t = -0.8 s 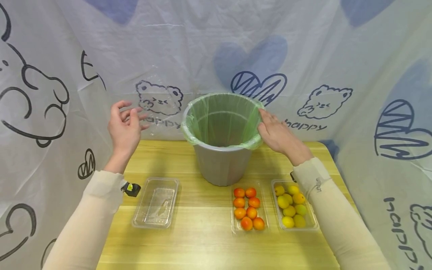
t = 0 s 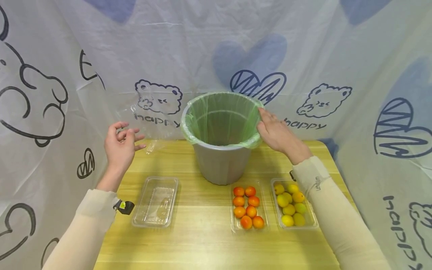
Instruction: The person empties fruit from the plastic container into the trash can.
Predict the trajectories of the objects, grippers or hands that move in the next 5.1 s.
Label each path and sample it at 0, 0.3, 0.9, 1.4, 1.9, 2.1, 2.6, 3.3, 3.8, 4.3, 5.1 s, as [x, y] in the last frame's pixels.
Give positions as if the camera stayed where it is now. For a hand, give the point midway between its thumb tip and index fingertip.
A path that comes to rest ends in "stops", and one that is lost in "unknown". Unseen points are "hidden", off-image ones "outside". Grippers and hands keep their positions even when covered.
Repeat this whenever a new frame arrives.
clear plastic container: [144, 124] [149, 135] [164, 163] [173, 176] [184, 187] [187, 191] [192, 199] [197, 206] stops
left hand: [134, 127] [138, 136] [153, 156] [162, 169] [170, 178] [172, 182] [176, 188] [180, 192] [181, 195] stops

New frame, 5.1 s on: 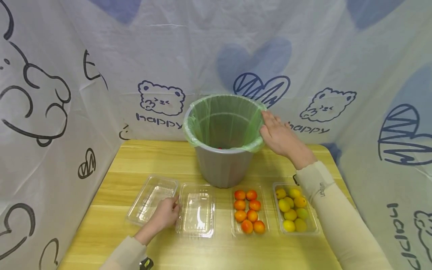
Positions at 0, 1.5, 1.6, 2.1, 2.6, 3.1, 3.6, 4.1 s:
left hand: [181, 198] [196, 186] [199, 187] [213, 192] [221, 196] [229, 200] [231, 203] [233, 205]

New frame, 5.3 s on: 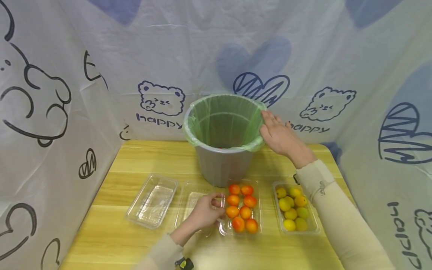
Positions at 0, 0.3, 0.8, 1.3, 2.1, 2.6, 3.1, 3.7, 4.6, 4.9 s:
clear plastic container: [241, 208] [237, 205] [234, 201] [237, 199] [239, 194] [237, 183] [232, 152] [226, 120] [223, 101] [223, 101]
bunch of small orange fruits: [242, 208] [238, 205] [235, 201] [237, 200] [238, 195] [237, 184] [231, 154] [226, 122] [223, 104] [222, 104]
left hand: [223, 201] [219, 197] [215, 194] [214, 193] [214, 186] [211, 177] [206, 153] [205, 124] [204, 107] [205, 107]

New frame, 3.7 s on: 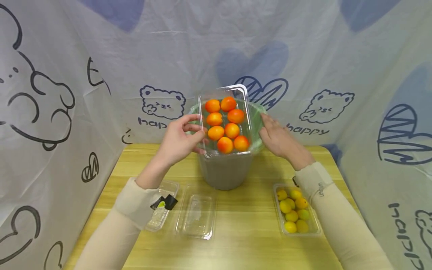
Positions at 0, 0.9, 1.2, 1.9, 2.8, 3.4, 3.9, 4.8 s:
clear plastic container: [225, 122] [222, 104] [222, 104] [222, 102] [221, 102] [221, 101] [220, 98] [217, 94]
bunch of small orange fruits: [225, 124] [222, 106] [222, 106] [221, 102] [220, 100] [222, 116] [221, 114] [220, 110]
left hand: [205, 126] [204, 110] [205, 110] [205, 107] [203, 107] [203, 108] [201, 106] [200, 103]

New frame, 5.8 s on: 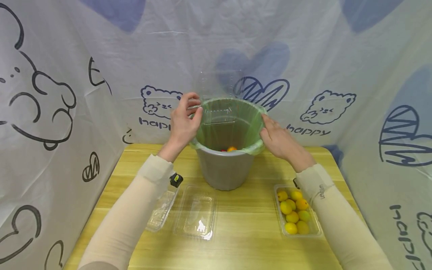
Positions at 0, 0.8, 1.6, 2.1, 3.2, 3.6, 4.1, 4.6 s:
clear plastic container: [220, 97] [215, 92] [197, 94] [180, 101] [169, 130] [173, 147] [176, 166] [183, 186]
left hand: [200, 104] [196, 103] [179, 102] [165, 107] [152, 135] [157, 152] [162, 167] [169, 182]

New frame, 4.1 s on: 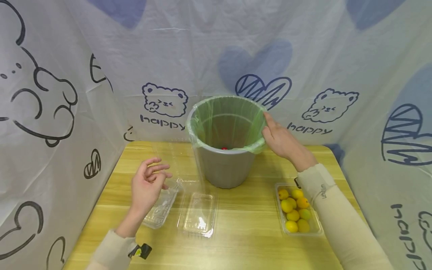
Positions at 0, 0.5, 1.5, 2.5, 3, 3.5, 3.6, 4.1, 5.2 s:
clear plastic container: [177, 164] [184, 184] [221, 205] [248, 214] [250, 214] stops
left hand: [164, 165] [170, 180] [204, 198] [230, 206] [232, 207] [232, 207] [232, 207] [232, 207] [199, 168]

